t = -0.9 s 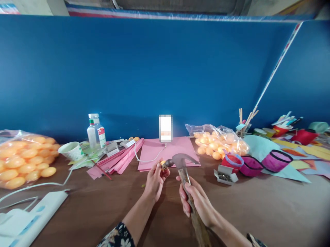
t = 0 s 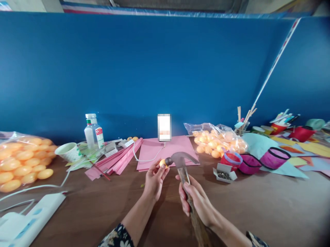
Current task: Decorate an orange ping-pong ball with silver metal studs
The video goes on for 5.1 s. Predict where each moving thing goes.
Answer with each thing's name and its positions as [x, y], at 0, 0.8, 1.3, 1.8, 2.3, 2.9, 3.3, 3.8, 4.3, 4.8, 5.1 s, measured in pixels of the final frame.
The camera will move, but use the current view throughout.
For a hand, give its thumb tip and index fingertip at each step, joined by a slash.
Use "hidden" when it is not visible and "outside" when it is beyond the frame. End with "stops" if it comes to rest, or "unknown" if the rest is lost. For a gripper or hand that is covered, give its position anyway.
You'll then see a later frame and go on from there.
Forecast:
claw hammer with wooden handle: [190, 197] [191, 197] [191, 197] [192, 197] [191, 198] [191, 199] [192, 197] [191, 196] [191, 197] [196, 194] [234, 198]
right hand: [186, 181]/[179, 176] [188, 181]/[181, 175] [189, 179]/[181, 174] [188, 179]/[181, 174] [188, 179]/[180, 174] [187, 181]/[180, 176] [188, 180]/[181, 174] [188, 179]/[180, 175] [188, 180]/[180, 175] [194, 173]/[183, 173] [242, 217]/[229, 216]

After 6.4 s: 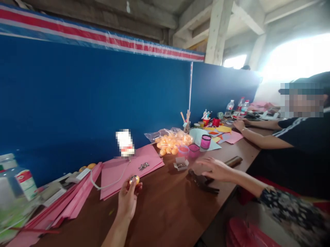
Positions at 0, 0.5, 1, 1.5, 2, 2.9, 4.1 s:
orange ping-pong ball with silver studs: [135, 180] [137, 177] stops
right hand: [202, 175]/[194, 166] [142, 180]/[138, 171] [144, 180]/[141, 172] [143, 178]/[140, 172] [143, 178]/[141, 172] stops

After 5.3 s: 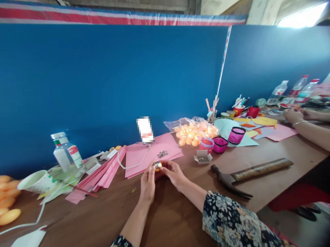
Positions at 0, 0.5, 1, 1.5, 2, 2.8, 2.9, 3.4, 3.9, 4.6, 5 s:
small white cardboard box of studs: [203, 158] [203, 158] [203, 158] [199, 159] [175, 147] [176, 144] stops
left hand: [154, 168]/[154, 160] [151, 166]/[152, 161] [156, 168]/[158, 164] [154, 167]/[157, 164] [154, 167]/[156, 164] [153, 167]/[156, 163] [154, 167]/[157, 163] [152, 167]/[156, 165] [149, 166]/[154, 165] stops
right hand: [161, 168]/[159, 163] [162, 167]/[159, 162] [206, 156]/[204, 158] [205, 161]/[205, 164] [180, 152]/[178, 153] [181, 148]/[179, 150] [179, 149]/[177, 149] [168, 153]/[168, 154] [165, 153]/[164, 152] [162, 157]/[161, 157] [162, 154]/[162, 155]

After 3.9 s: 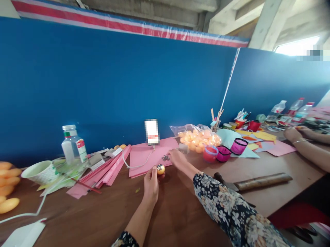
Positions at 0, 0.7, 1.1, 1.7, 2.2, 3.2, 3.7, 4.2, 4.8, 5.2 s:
left hand: [156, 167]/[159, 167] [154, 166]/[158, 167] [154, 166]/[157, 167] [154, 166]/[157, 167] [154, 166]/[157, 167] [156, 166]/[158, 163] [161, 170]/[159, 162] [159, 168]/[157, 160] [158, 167]/[158, 163] [156, 167]/[155, 162]
right hand: [170, 156]/[169, 155] [167, 160]/[166, 160] [167, 157]/[166, 158] [167, 158]/[164, 159] [168, 159]/[167, 161] [167, 163]/[163, 162] [167, 166]/[164, 163] [171, 161]/[168, 159] [173, 160]/[172, 161] [169, 164]/[169, 164]

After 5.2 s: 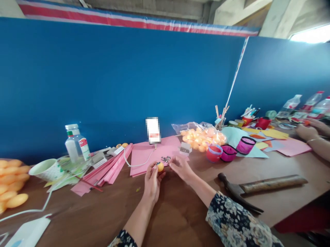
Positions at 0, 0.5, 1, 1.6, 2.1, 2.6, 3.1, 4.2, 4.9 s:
left hand: [157, 166]/[156, 161] [158, 167]/[157, 160] [162, 168]/[159, 159] stops
right hand: [170, 163]/[170, 164] [170, 164]/[170, 165] [168, 168]/[167, 167] [169, 166]/[168, 167] [168, 166]/[168, 169] stops

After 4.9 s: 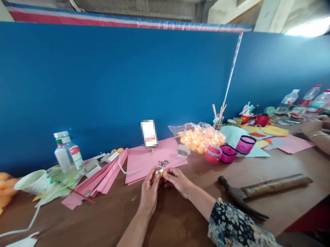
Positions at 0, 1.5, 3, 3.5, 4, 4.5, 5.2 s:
left hand: [159, 176]/[156, 166] [160, 176]/[157, 167] [160, 175]/[157, 166] [159, 175]/[160, 166] [158, 175]/[158, 166] [157, 175]/[156, 166] [150, 174]/[152, 167]
right hand: [164, 173]/[163, 177] [165, 175]/[165, 178] [163, 172]/[163, 171] [163, 174]/[163, 170] [163, 176]/[162, 170] [161, 181]/[161, 173] [172, 162]/[169, 161]

